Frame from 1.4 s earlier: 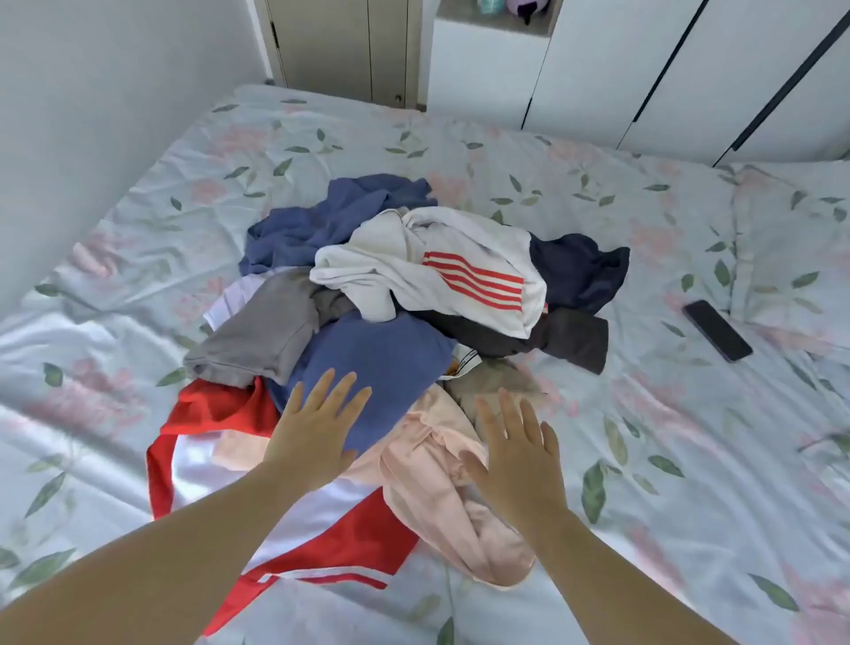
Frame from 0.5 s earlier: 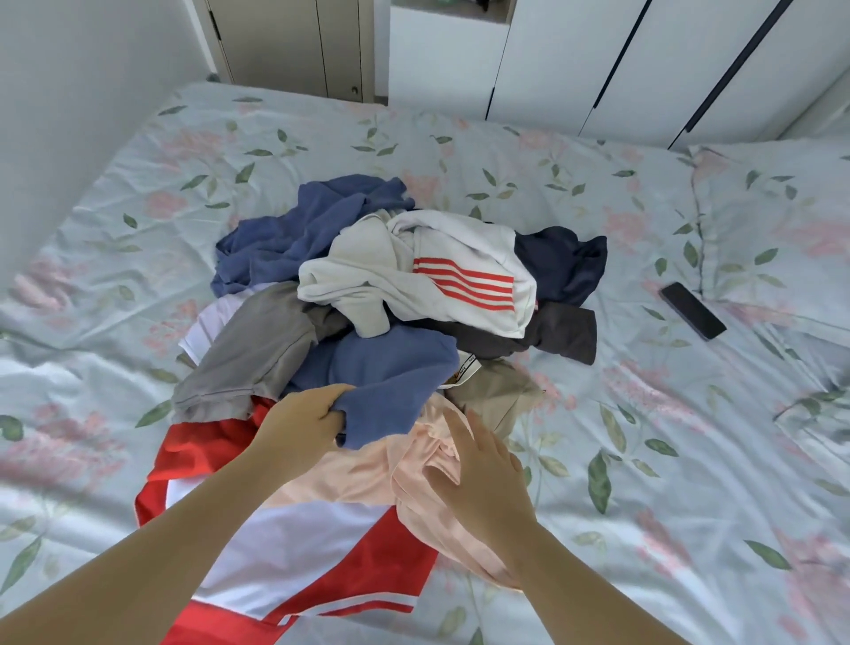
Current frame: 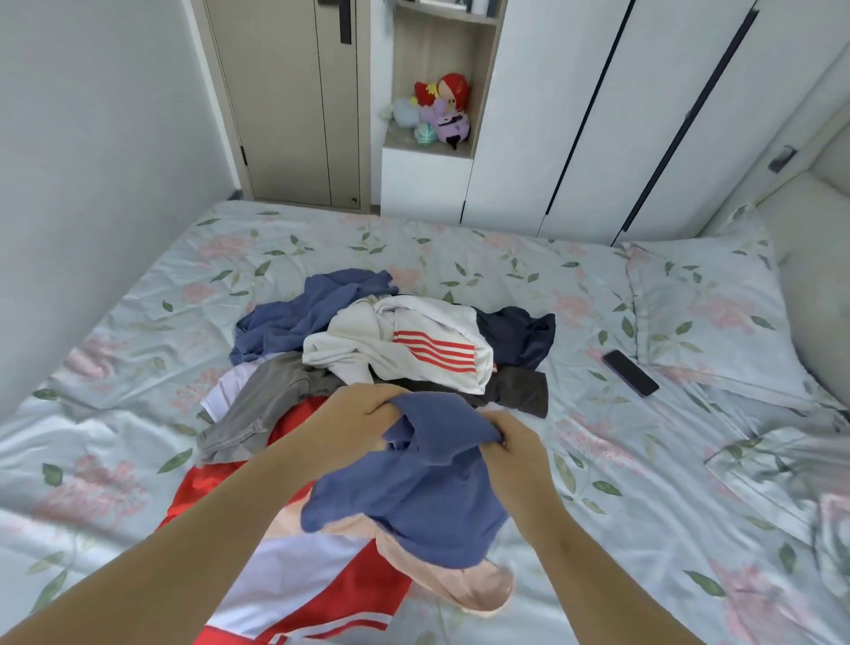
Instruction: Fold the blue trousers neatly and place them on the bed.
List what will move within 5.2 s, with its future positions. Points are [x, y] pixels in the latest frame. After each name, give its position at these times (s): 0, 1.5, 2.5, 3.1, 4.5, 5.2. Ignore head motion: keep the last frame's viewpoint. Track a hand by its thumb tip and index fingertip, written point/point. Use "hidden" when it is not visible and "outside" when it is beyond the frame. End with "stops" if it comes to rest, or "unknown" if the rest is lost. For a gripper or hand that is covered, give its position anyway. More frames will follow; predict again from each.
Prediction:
blue trousers: [418, 479] [573, 566] [618, 597] [655, 527] [585, 495] [654, 547]
left hand: [403, 400]/[413, 415] [472, 372]/[492, 396] [713, 585]/[631, 438] [555, 291]/[599, 281] [513, 224]/[556, 218] [542, 483]/[558, 493]
right hand: [487, 440]/[463, 428] [634, 527]/[684, 535] [755, 376]/[695, 359] [847, 325]/[835, 344] [668, 461]/[674, 488] [793, 352]/[756, 390]

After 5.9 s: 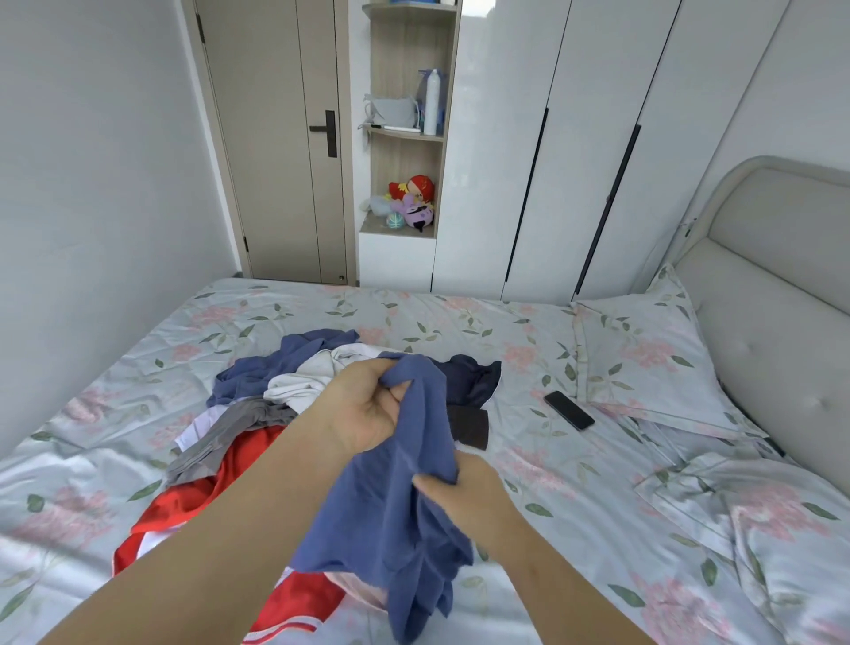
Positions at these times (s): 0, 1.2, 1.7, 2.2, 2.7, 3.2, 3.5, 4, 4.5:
blue trousers: [392, 505] [406, 538] [401, 525] [422, 553] [411, 479] [391, 341] [421, 384] [437, 493] [423, 517]
left hand: [402, 373]/[411, 366] [418, 478]/[419, 424] [361, 391]/[365, 401] [442, 476]/[438, 407] [374, 344]/[376, 344] [340, 169]/[350, 169] [313, 249]/[323, 232] [408, 375]/[419, 380] [421, 385]/[439, 379]
right hand: [417, 469]/[423, 472] [452, 436]/[461, 432] [451, 482]/[465, 493] [444, 448]/[461, 464] [493, 373]/[521, 393] [550, 160]/[553, 152] [569, 217]/[530, 225] [473, 372]/[485, 377] [475, 412]/[459, 388]

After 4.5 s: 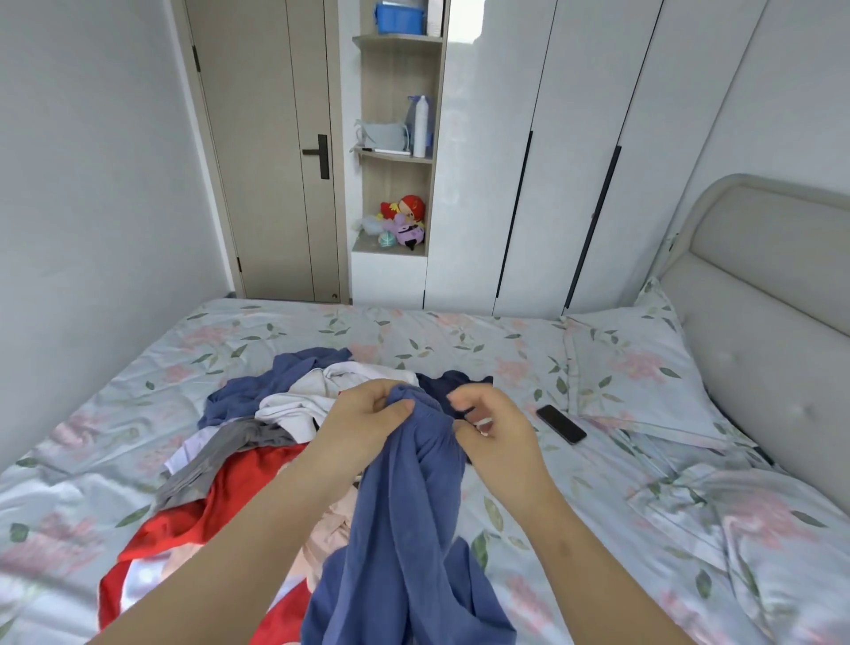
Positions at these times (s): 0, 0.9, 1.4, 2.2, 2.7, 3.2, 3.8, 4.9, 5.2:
blue trousers: [409, 532] [408, 537] [400, 551] [446, 518] [537, 527] [622, 455] [755, 489] [716, 459] outside
left hand: [406, 401]/[423, 395] [390, 401]/[404, 394] [408, 433]/[419, 427] [412, 394]/[419, 356] [523, 355]/[524, 346] [562, 202]/[558, 221] [631, 250]/[617, 239] [595, 299]/[645, 284] [475, 590]/[522, 580]
right hand: [460, 427]/[442, 403] [435, 472]/[458, 461] [444, 515]/[483, 485] [506, 405]/[507, 366] [606, 406]/[624, 390] [768, 221]/[767, 229] [835, 229]/outside outside outside

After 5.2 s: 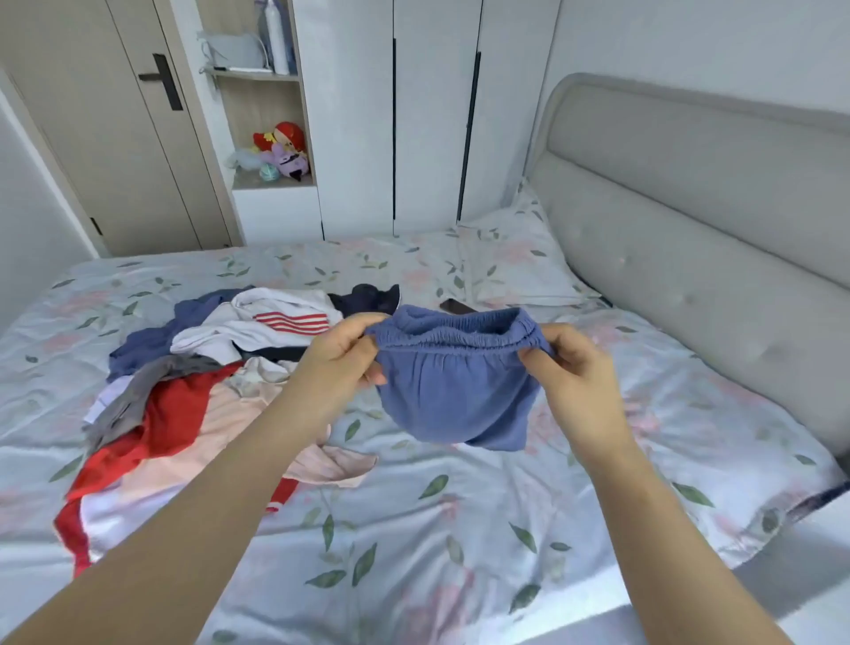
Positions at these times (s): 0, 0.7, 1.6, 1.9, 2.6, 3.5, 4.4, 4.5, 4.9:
blue trousers: [458, 382] [435, 473] [424, 470] [427, 479] [427, 472] [433, 426] [475, 443] [474, 439] [479, 435]
left hand: [367, 336]/[394, 320] [393, 414]/[407, 411] [421, 520]/[422, 499] [377, 616]/[401, 552] [353, 562]/[382, 537] [408, 375]/[402, 360] [445, 435]/[427, 434] [440, 437]/[420, 431] [364, 463]/[362, 452]
right hand: [521, 352]/[518, 347] [485, 430]/[489, 441] [452, 514]/[471, 503] [495, 554]/[485, 535] [481, 563]/[466, 545] [482, 375]/[494, 371] [506, 437]/[520, 422] [502, 437]/[518, 416] [412, 439]/[415, 424]

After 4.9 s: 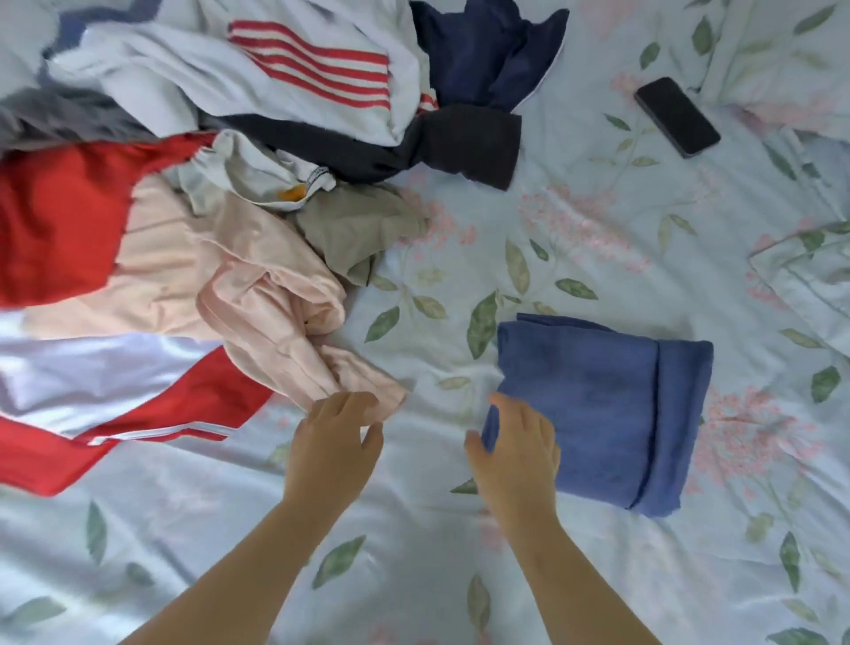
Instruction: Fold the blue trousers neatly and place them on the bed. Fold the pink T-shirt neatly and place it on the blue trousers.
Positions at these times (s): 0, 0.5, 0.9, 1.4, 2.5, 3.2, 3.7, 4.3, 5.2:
pink T-shirt with puppy print: [226, 286] [226, 286] [220, 285] [170, 365] [202, 446] [172, 420] [313, 518] [298, 610] [278, 597]
left hand: [372, 430]/[375, 406] [206, 443]/[213, 411] [191, 438]/[198, 378] [141, 439]/[168, 419] [213, 463]/[213, 497] [171, 535]/[201, 575] [145, 605]/[183, 642] [168, 635]/outside outside/[187, 539]
right hand: [471, 424]/[490, 385] [297, 407]/[306, 345] [293, 399]/[277, 382] [302, 598]/[251, 544] outside [357, 600]/outside [397, 543]/[346, 503] [390, 584]/[418, 568] [321, 643]/[360, 531]

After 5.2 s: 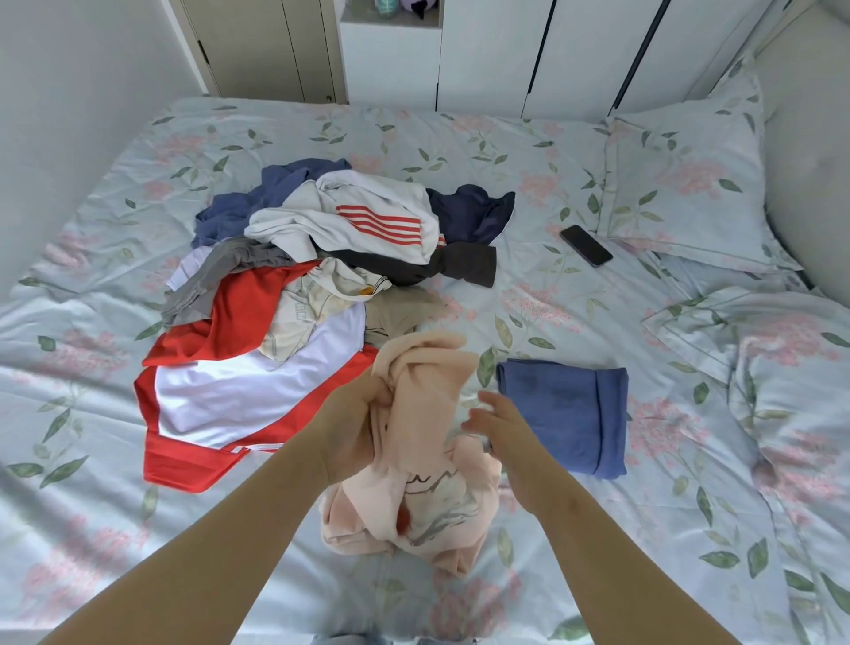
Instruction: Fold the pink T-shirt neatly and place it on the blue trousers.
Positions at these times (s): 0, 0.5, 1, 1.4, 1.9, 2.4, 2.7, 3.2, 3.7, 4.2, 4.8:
pink T-shirt with puppy print: [414, 459] [410, 460] [406, 440] [424, 466] [426, 467] [419, 450] [438, 461] [318, 529] hidden [245, 512] [372, 375]
left hand: [393, 403]/[423, 370] [378, 390]/[375, 404] [330, 360]/[336, 363] [436, 354]/[425, 346] [432, 356]/[437, 345] [332, 281]/[340, 289] [252, 341]/[270, 330] outside unknown
right hand: [459, 419]/[462, 396] [416, 445]/[414, 395] [471, 374]/[469, 378] [454, 350]/[443, 347] [455, 353]/[452, 359] [566, 414]/[556, 428] [569, 389]/[548, 392] [525, 405]/[565, 371] unknown

